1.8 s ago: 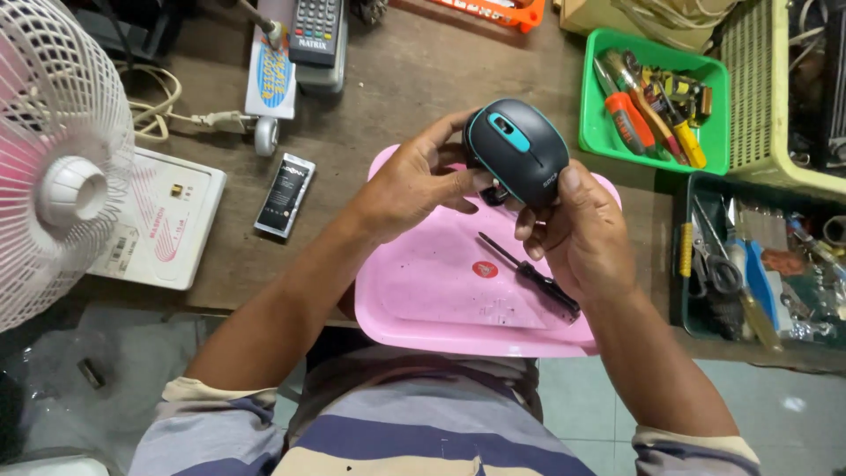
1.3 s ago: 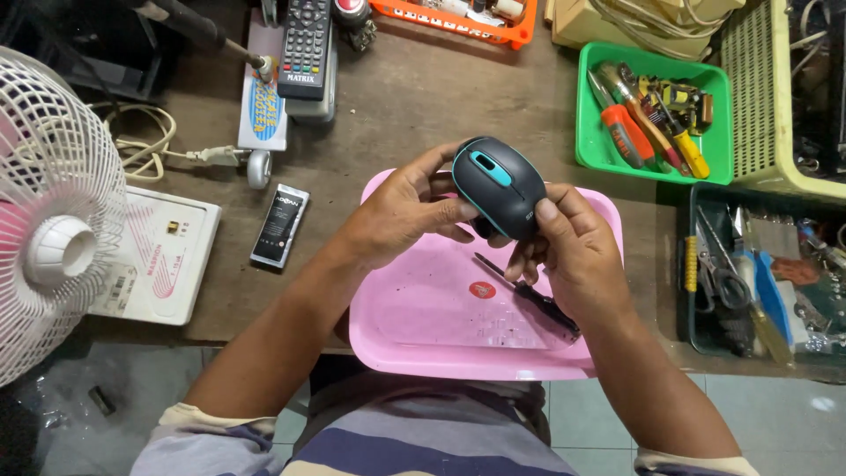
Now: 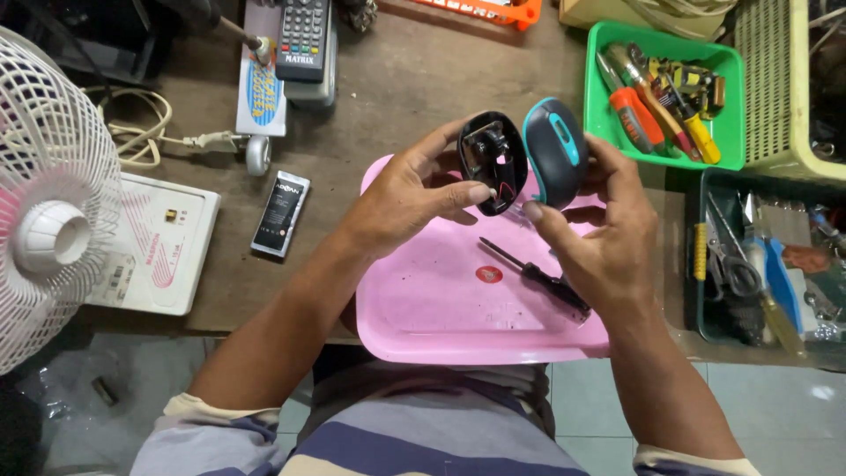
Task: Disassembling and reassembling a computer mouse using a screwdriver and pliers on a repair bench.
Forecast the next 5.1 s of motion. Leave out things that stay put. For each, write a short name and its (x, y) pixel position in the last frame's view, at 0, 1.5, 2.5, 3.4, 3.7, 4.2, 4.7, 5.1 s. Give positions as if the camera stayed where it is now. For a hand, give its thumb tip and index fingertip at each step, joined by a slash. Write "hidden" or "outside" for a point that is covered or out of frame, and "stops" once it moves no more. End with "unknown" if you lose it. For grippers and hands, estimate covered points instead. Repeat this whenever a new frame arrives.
black and teal mouse top shell: (555, 151) (500, 168) (474, 166) (507, 184) (499, 172) (497, 174) (487, 172) (488, 159)
left hand: (488, 192)/(485, 117) (486, 184)/(501, 138) (440, 162)/(477, 141) (485, 201)/(502, 150) (481, 193)/(492, 139) (484, 198)/(488, 144) (474, 190)/(483, 142) (476, 153)/(494, 149)
right hand: (529, 204)/(587, 136) (476, 228)/(537, 151) (559, 272)/(556, 255) (510, 233)/(558, 159) (480, 219)/(531, 133) (485, 220)/(521, 141) (472, 230)/(503, 152) (478, 218)/(503, 140)

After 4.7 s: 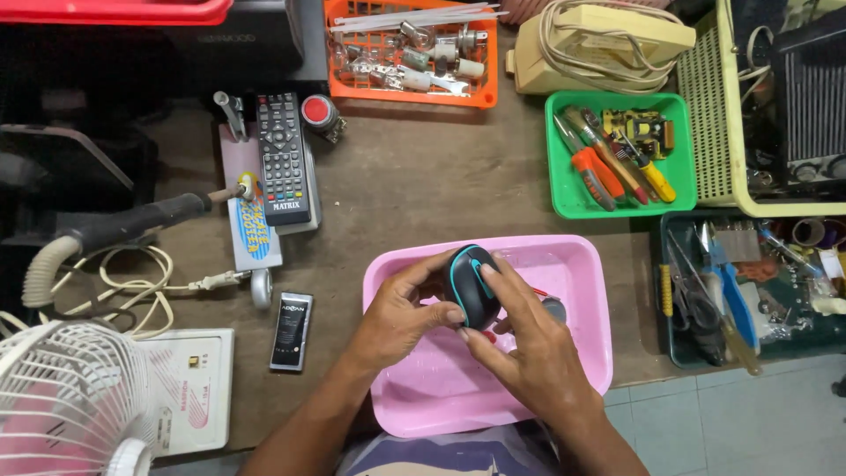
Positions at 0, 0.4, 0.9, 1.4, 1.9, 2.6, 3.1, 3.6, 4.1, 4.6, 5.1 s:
black and teal mouse top shell: (473, 286) (473, 279) (494, 292) (473, 277) (474, 282) (464, 293) (468, 303) (469, 308) (468, 308) (478, 302) (490, 300)
black mouse base with circuit board: hidden hidden (479, 298) (468, 289) (459, 281) hidden hidden hidden hidden (464, 308) (463, 304)
left hand: (465, 313)/(465, 250) (464, 294)/(476, 255) (507, 311)/(501, 255) (478, 283)/(481, 228) (484, 288)/(487, 256) (474, 294)/(485, 257) (479, 304)/(490, 267) (479, 310)/(493, 271) (478, 307)/(491, 274) (469, 306)/(486, 263) (451, 285)/(490, 270)
right hand: (468, 336)/(486, 270) (472, 329)/(484, 261) (487, 340)/(516, 275) (474, 325)/(498, 272) (473, 331)/(493, 269) (469, 346)/(486, 281) (467, 347)/(490, 286) (472, 353)/(494, 295) (471, 347)/(490, 297) (459, 340)/(507, 268) (478, 336)/(556, 256)

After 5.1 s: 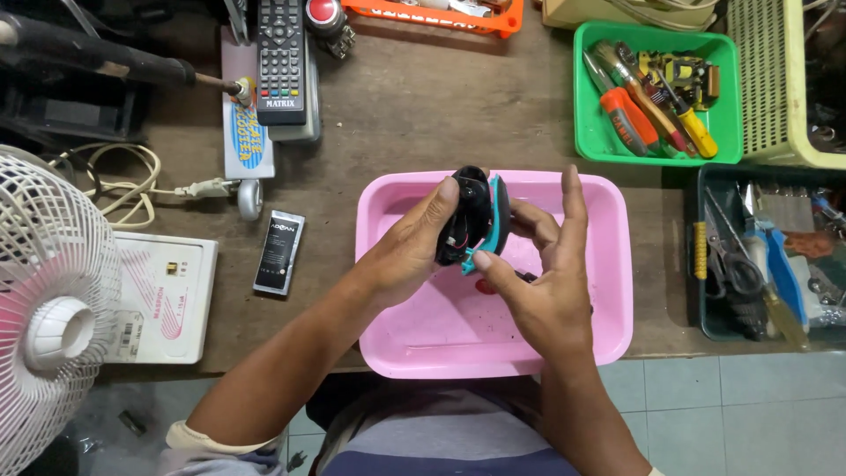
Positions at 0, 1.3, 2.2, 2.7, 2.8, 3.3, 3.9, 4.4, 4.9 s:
black and teal mouse top shell: (494, 218) (438, 297) (446, 301) stops
black mouse base with circuit board: (463, 216) (450, 203) (450, 202) (448, 202) (448, 200) (451, 201) stops
left hand: (448, 179)/(497, 187) (427, 161)/(486, 195) (424, 161)/(481, 191) (420, 159)/(477, 192) (420, 160)/(479, 194) (425, 159)/(480, 187) (428, 160)/(477, 196) (433, 163)/(473, 172) (439, 167)/(474, 172)
right hand: (478, 256)/(573, 172) (447, 337)/(437, 279) (580, 432)/(528, 396) (618, 375)/(627, 346) (570, 322)/(572, 285) (524, 286)/(521, 261) (490, 292)/(486, 272) (487, 291)/(480, 272) (490, 286)/(487, 263)

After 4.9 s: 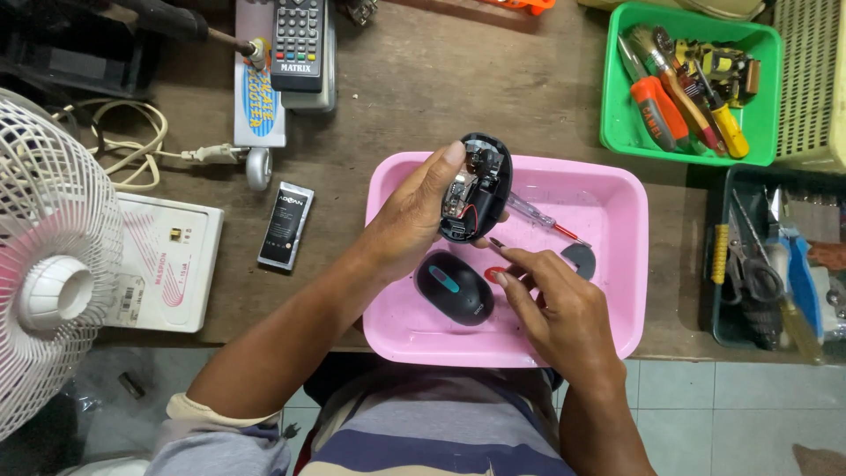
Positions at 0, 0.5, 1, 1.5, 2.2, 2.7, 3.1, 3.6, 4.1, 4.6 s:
black mouse base with circuit board: (475, 188) (484, 201) (481, 201) (482, 204) (484, 205) (484, 204) (490, 203) stops
left hand: (460, 149)/(495, 157) (487, 209)/(500, 184) (495, 207)/(503, 186) (495, 209)/(501, 189) (496, 203)/(499, 188) (491, 202)/(500, 184) (484, 218)/(508, 176) (477, 249)/(515, 181) (483, 254)/(520, 184) (475, 243)/(510, 176)
right hand: (501, 277)/(500, 252) (504, 262)/(507, 230) (503, 266)/(505, 233) (507, 257)/(511, 224) (509, 256)/(515, 224) (508, 255)/(514, 223) (513, 252)/(521, 221) (508, 251)/(489, 235) (518, 244)/(503, 239) (518, 242)/(503, 239)

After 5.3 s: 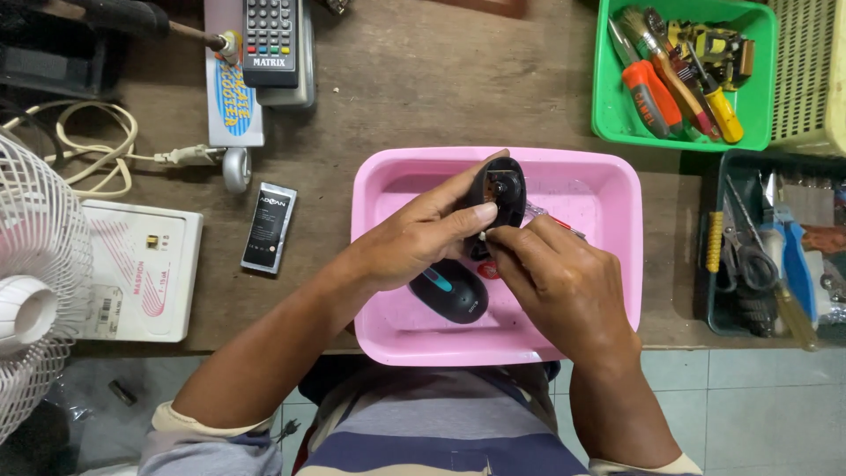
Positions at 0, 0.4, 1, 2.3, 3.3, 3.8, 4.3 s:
left hand: (493, 215)/(514, 159) (490, 214)/(510, 157) (493, 220)/(513, 162) (474, 221)/(473, 201) (468, 218)/(469, 196) (467, 211)/(469, 187) (470, 211)/(472, 183)
right hand: (501, 243)/(496, 235) (497, 243)/(495, 241) (494, 243)/(492, 241) (485, 245)/(492, 244) (483, 244)/(481, 244) (493, 243)/(486, 242) (495, 261)/(476, 251)

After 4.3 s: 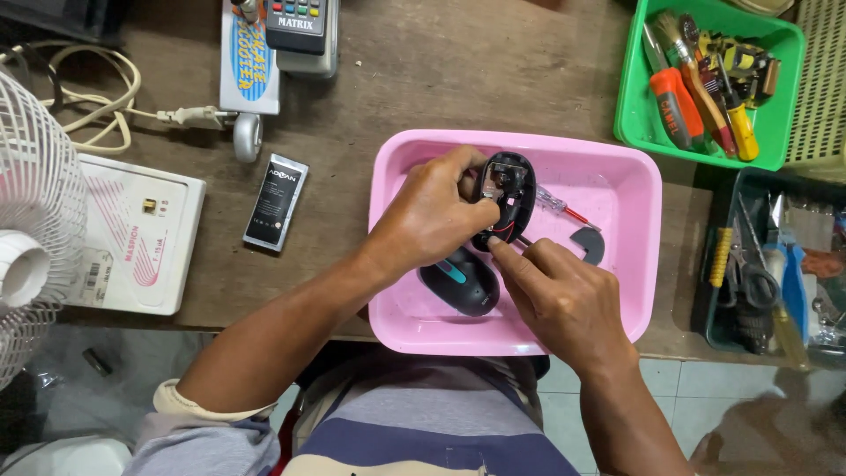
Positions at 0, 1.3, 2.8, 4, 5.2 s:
left hand: (491, 205)/(493, 176) (487, 203)/(492, 178) (491, 202)/(494, 179) (519, 179)/(514, 163) (523, 192)/(509, 169)
right hand: (511, 258)/(493, 246) (497, 238)/(493, 232) (498, 236)/(499, 230) (534, 229)/(529, 214) (515, 226)/(509, 228)

